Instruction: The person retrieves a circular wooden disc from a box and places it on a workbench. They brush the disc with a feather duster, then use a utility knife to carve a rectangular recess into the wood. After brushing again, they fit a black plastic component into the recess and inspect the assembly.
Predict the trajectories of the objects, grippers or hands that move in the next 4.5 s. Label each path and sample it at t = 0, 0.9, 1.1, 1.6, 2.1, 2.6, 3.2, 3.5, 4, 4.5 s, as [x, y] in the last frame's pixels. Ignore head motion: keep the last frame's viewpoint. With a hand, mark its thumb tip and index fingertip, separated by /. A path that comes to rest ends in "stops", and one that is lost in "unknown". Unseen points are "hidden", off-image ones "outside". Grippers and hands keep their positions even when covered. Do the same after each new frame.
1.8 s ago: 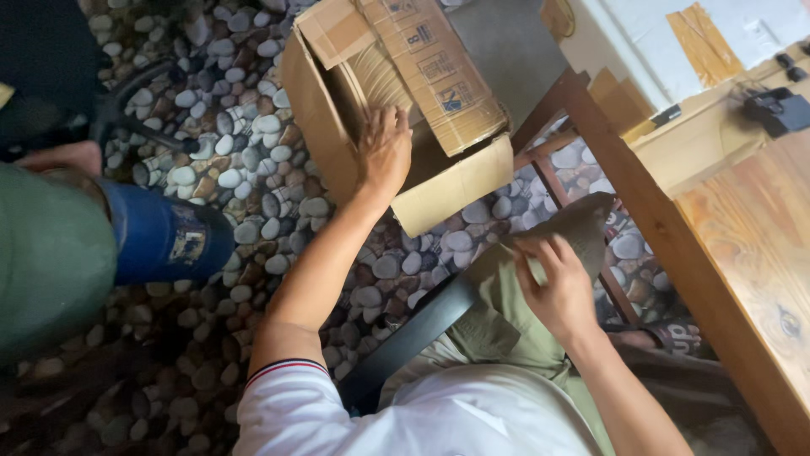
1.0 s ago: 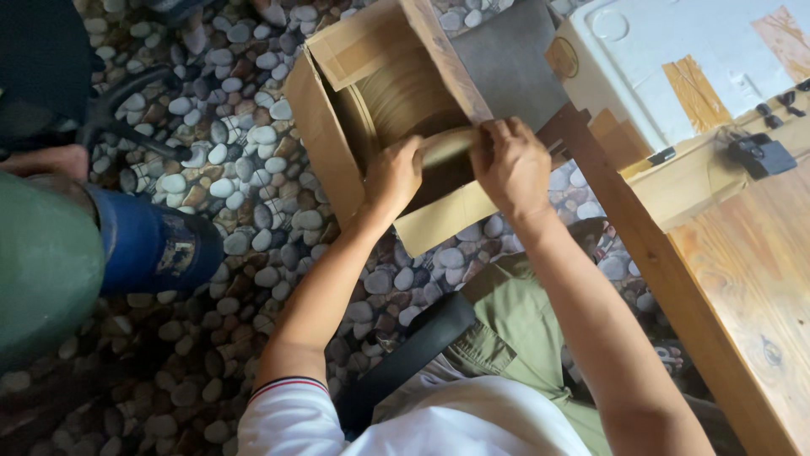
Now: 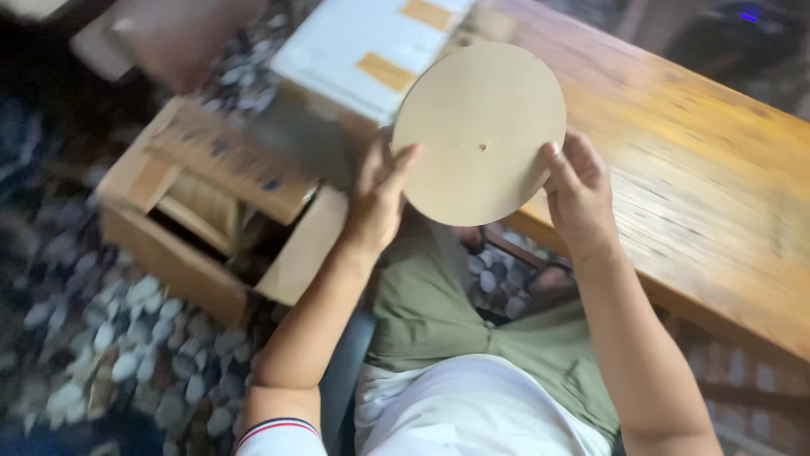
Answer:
round wooden disc: [480, 134] [599, 116] [597, 116] [595, 117] [590, 119] [586, 111] [581, 114] stops
left hand: [425, 145]/[412, 119] [568, 113]/[569, 108] [565, 116]/[569, 109] [569, 118]/[572, 113] [543, 93]/[570, 94] [530, 84]/[565, 78] [525, 88]/[561, 80] [521, 88]/[557, 83] stops
right hand: [551, 151]/[547, 132] [660, 138]/[650, 123] [657, 137]/[649, 122] [633, 142]/[649, 124] [661, 135]/[641, 130] [676, 137]/[680, 129] [692, 144]/[689, 138] [682, 154]/[673, 143] outside outside

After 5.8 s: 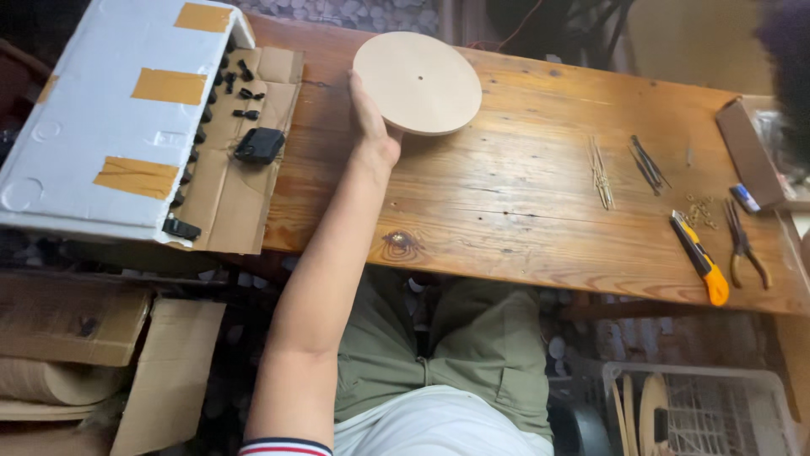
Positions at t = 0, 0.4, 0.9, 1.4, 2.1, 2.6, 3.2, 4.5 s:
round wooden disc: [418, 82] [422, 65] [425, 60] [440, 39] [438, 138] [419, 134] [430, 102] [432, 93]
black and purple feather duster: [787, 82] [415, 110] [423, 79] [585, 72] [552, 93] [481, 108] [529, 105] [426, 131]
left hand: [349, 81]/[380, 69] [343, 72]/[380, 54] [340, 71]/[379, 55] [423, 84]/[422, 57] [390, 187]/[382, 130] [392, 132]/[389, 122] [388, 117]/[378, 100] [389, 116]/[372, 94]
right hand: [756, 208]/[770, 201] [527, 241]/[516, 196] [528, 221]/[519, 180] [604, 188]/[603, 161] [603, 228]/[598, 189] [556, 263]/[546, 220] [591, 246]/[588, 203] [536, 259]/[522, 218]

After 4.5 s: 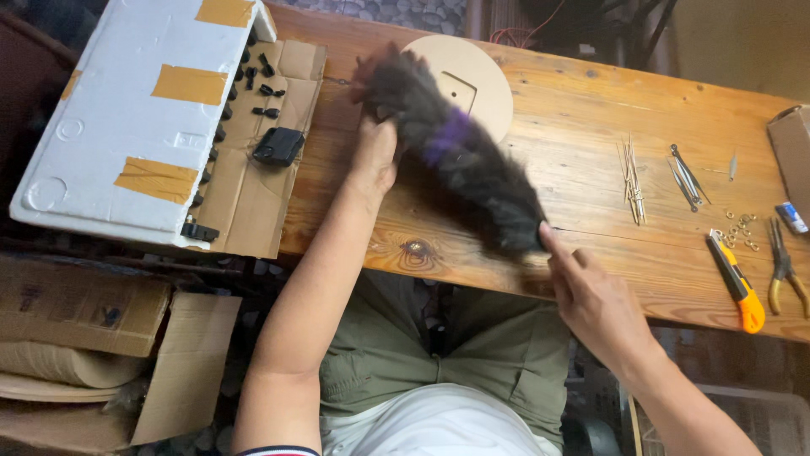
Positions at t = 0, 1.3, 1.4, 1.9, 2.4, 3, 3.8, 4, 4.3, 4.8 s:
round wooden disc: [458, 91] [450, 83] [455, 68] [510, 134] [501, 137] [519, 127] [481, 106] [470, 104] [457, 100] [466, 102]
black and purple feather duster: [456, 152] [596, 99] [608, 100] [616, 108] [548, 149] outside outside outside hidden hidden
left hand: [411, 115]/[394, 90] [410, 108]/[407, 88] [413, 102]/[411, 79] [479, 169]/[500, 168] [472, 178]/[507, 127] [479, 155]/[499, 153] [435, 124]/[414, 84] [419, 116]/[403, 91] [399, 108]/[391, 89] [400, 112]/[401, 89]
right hand: [560, 276]/[548, 232] [610, 232]/[621, 190] [627, 229]/[638, 185] [640, 247]/[639, 215] [598, 287]/[590, 241] outside outside outside [715, 266]/[742, 255] [672, 231]/[697, 212]

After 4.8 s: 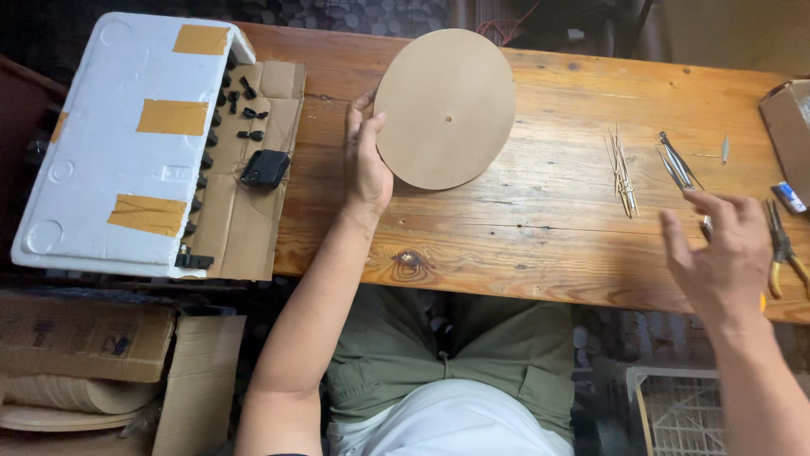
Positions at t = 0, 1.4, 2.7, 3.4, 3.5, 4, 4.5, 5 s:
round wooden disc: [445, 110] [473, 87] [474, 92] [482, 108] [486, 109] stops
yellow and black utility knife: [709, 231] [709, 231] [735, 239] [535, 120] [539, 117] [529, 112] [539, 108] [537, 113]
left hand: [380, 125]/[379, 102] [436, 98]/[451, 92] [426, 98]/[449, 87] [447, 98]/[458, 109] [453, 95]/[464, 108] [457, 103]/[468, 116] [452, 111]/[468, 122] [452, 110]/[473, 118]
right hand: [664, 222]/[688, 201] [483, 166]/[483, 111] [728, 258]/[749, 240] [522, 130]/[519, 114] [519, 130]/[524, 111] [515, 126]/[522, 116] [516, 117]/[525, 124] [514, 121]/[525, 128]

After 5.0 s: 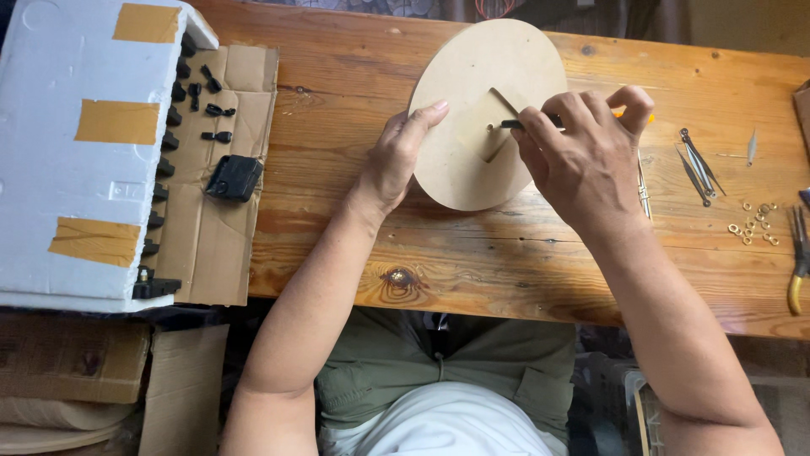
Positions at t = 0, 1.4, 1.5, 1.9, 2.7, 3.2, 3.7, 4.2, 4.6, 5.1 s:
round wooden disc: [487, 117] [486, 108] [485, 107] [484, 102] [493, 100] [495, 100] [501, 98] [491, 108] [481, 124] [493, 107]
yellow and black utility knife: [547, 122] [523, 137] [527, 136] [524, 142] [536, 143] [536, 143] [538, 144] [533, 149] [535, 147] [543, 147]
left hand: [444, 112]/[470, 119] [445, 105]/[457, 120] [448, 100]/[460, 116] [446, 106]/[461, 120] [454, 115]/[466, 128] [455, 121]/[465, 136] [466, 124]/[473, 143] [460, 129]/[463, 86] [456, 120]/[457, 105] [457, 128]/[457, 93]
right hand: [517, 123]/[530, 132] [517, 141]/[524, 133] [519, 140]/[526, 133] [514, 140]/[523, 134] [514, 141]/[525, 135] [514, 141]/[524, 136] [513, 140]/[524, 139] [507, 147]/[517, 142] [511, 150]/[520, 136] [518, 145]/[526, 132]

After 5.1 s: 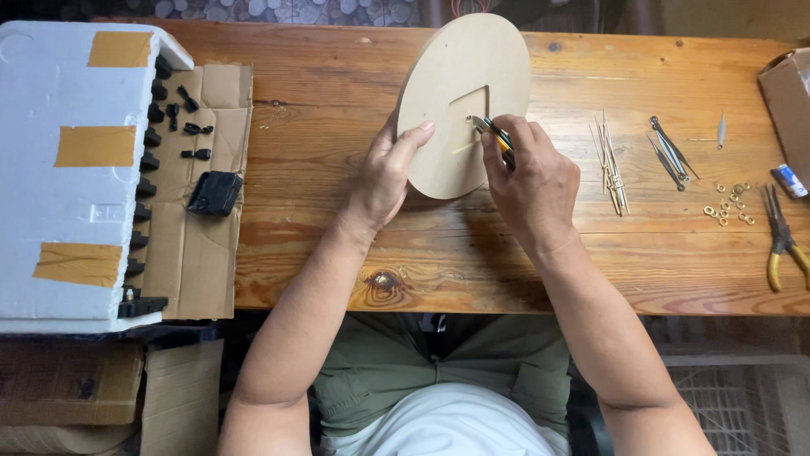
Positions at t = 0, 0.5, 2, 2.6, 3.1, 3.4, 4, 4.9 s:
round wooden disc: [463, 108] [465, 105] [462, 109] [468, 105] [444, 122] [456, 112] [460, 115] [471, 108]
yellow and black utility knife: [502, 143] [499, 145] [500, 146] [502, 147] [481, 152] [500, 147] [493, 151] [502, 145]
left hand: [429, 130]/[428, 97] [433, 130]/[432, 94] [437, 119]/[444, 123] [447, 121]/[452, 125] [426, 112]/[432, 101] [428, 118]/[431, 102] [437, 122]/[430, 100] [446, 133]/[444, 110]
right hand: [489, 143]/[496, 130] [488, 143]/[492, 132] [487, 146]/[490, 135] [489, 142]/[492, 134] [470, 157]/[475, 143] [486, 149]/[491, 136] [483, 150]/[484, 138] [491, 145]/[494, 138]

